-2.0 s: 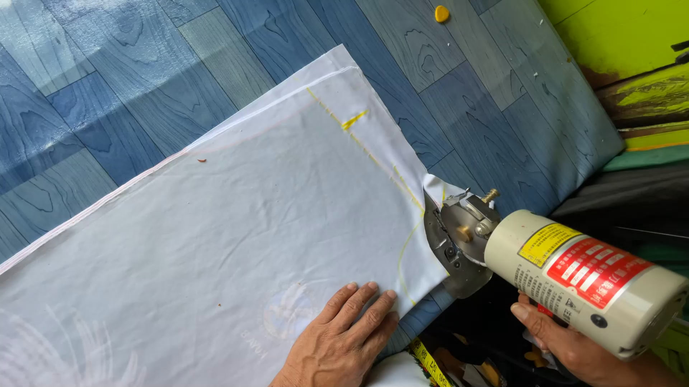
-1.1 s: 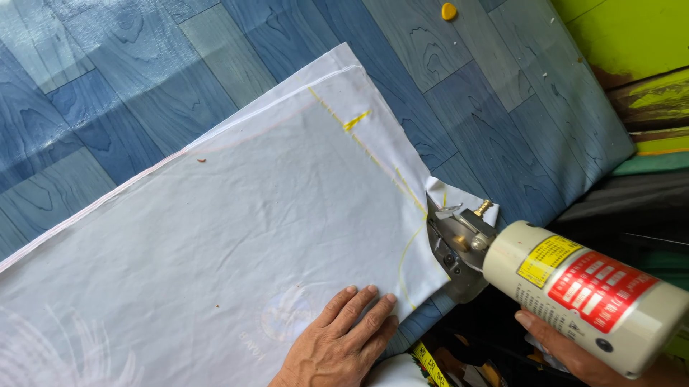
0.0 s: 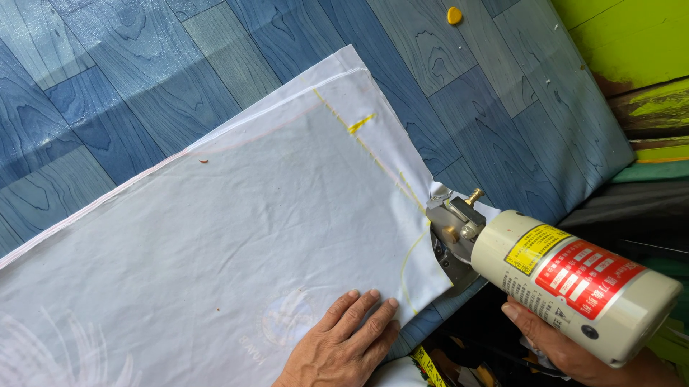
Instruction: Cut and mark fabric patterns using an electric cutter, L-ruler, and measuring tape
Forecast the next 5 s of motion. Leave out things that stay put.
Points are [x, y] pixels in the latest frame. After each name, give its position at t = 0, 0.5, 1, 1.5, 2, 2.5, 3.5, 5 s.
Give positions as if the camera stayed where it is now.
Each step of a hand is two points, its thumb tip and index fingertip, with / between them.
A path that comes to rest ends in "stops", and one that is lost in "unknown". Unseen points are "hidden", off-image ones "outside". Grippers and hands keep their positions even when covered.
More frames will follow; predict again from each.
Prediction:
electric rotary fabric cutter: [545, 275] [535, 252] [529, 228] [512, 199] [491, 162] [479, 141] outside [534, 64]
left hand: [386, 339]/[398, 323] [385, 338]/[398, 323] [386, 332]/[396, 322] [389, 327]/[393, 323] [387, 322]/[394, 317] [385, 319]/[393, 313] [397, 215]/[403, 172] [264, 335]/[269, 311]
right hand: [532, 322]/[512, 303] [502, 292]/[509, 284] [519, 293]/[495, 266] [503, 271]/[479, 243] [459, 221]/[462, 217] [450, 210]/[453, 198] [274, 10]/outside [531, 131]/[531, 119]

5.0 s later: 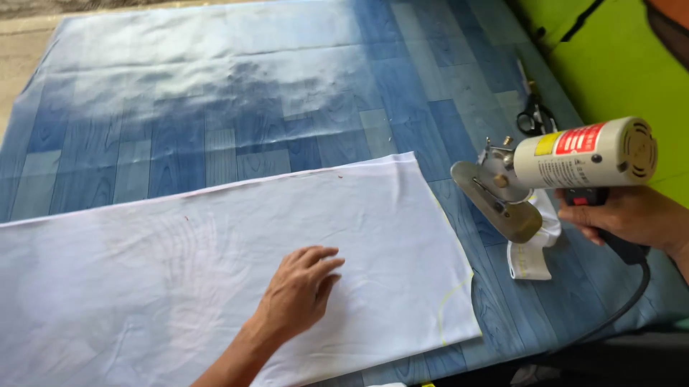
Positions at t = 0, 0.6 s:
electric rotary fabric cutter: [560, 172] [523, 154]
left hand: [335, 277]/[344, 263] [397, 194]/[400, 186]
right hand: [556, 214]/[558, 208] [538, 186]/[538, 182]

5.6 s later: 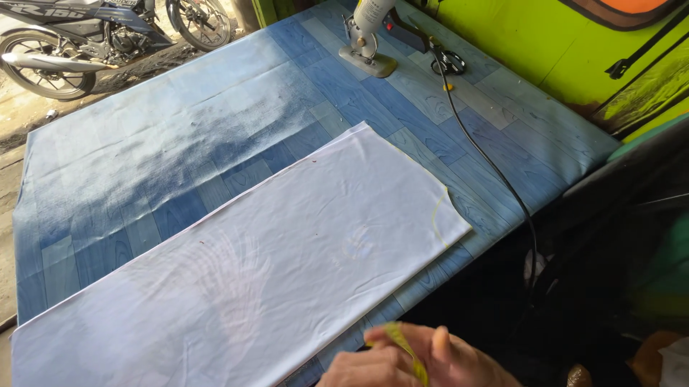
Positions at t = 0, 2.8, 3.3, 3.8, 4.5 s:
metal L-shaped ruler: hidden hidden [295, 299] [362, 293] [418, 272]
left hand: [376, 385]/[382, 383] [288, 294]/[295, 255] [128, 334]/[124, 305] [245, 341]/[246, 324] [350, 302]/[338, 284]

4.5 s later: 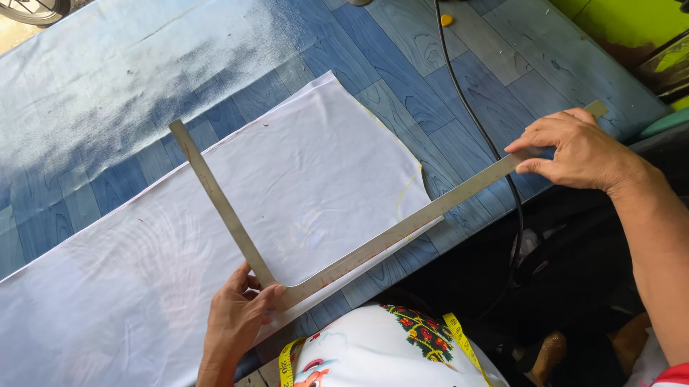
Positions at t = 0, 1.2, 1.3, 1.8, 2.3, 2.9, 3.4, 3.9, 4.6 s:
metal L-shaped ruler: [361, 256] [386, 245] [386, 244] [375, 248] [383, 246] [381, 253] [377, 255] [363, 257] [316, 284]
yellow tailor's chalk: [447, 19] [447, 19] [447, 19] [447, 19] [447, 19] [454, 22] [457, 32] hidden hidden
left hand: [279, 287]/[273, 264] [316, 274]/[298, 248] [315, 277]/[308, 250] [299, 292]/[309, 261] [305, 296]/[314, 272] [309, 271]/[301, 246] [283, 244]/[268, 212] [268, 213]/[249, 182] [256, 220]/[239, 187]
right hand: [521, 172]/[512, 154] [486, 196]/[473, 186] [485, 193]/[470, 184] [481, 184]/[466, 175] [475, 193]/[461, 179] [453, 29]/[459, 15] [454, 38]/[462, 24] [473, 5]/outside [230, 149]/[232, 149]

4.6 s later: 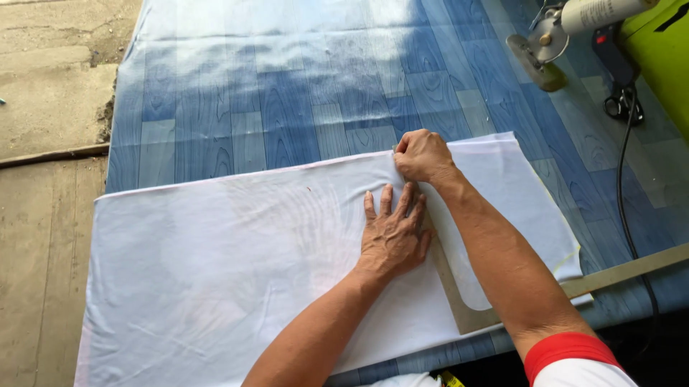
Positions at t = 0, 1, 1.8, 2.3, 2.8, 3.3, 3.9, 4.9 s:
metal L-shaped ruler: [490, 317] [563, 296] [581, 300] [515, 223] [573, 196] [652, 158] [541, 177] [554, 188]
yellow tailor's chalk: hidden outside outside outside outside [671, 248] [649, 232] [611, 232]
left hand: [432, 233]/[423, 197] [520, 302]/[517, 294] [527, 321]/[537, 314] [453, 317]/[463, 283] unknown
right hand: [397, 156]/[395, 156] outside outside/[684, 188] outside/[679, 145] outside [661, 245]/[670, 242] [635, 239]/[632, 238] [607, 239]/[597, 232]

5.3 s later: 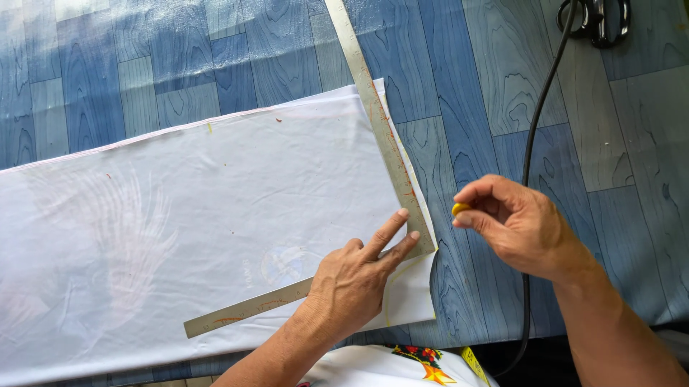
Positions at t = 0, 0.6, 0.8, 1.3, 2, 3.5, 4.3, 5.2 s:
metal L-shaped ruler: [395, 169] [394, 165] [394, 166] [393, 165] [392, 161] [308, 151] [322, 165] [273, 170]
yellow tailor's chalk: [460, 209] [418, 132] [416, 130] [407, 132] [396, 136] [488, 251] [476, 253] [281, 156]
left hand: [372, 275]/[414, 237] [373, 276]/[415, 237] [373, 275]/[414, 238] [374, 276]/[412, 237] [377, 278]/[412, 237] [184, 168]/[207, 147] [272, 209]/[270, 175] [277, 209]/[269, 175]
right hand: [456, 221]/[457, 205] [419, 136]/[418, 128] [414, 138]/[417, 127] [410, 134]/[408, 129] [403, 134]/[398, 134] [487, 255]/[490, 255] [478, 257]/[477, 262] [290, 154]/[287, 155]

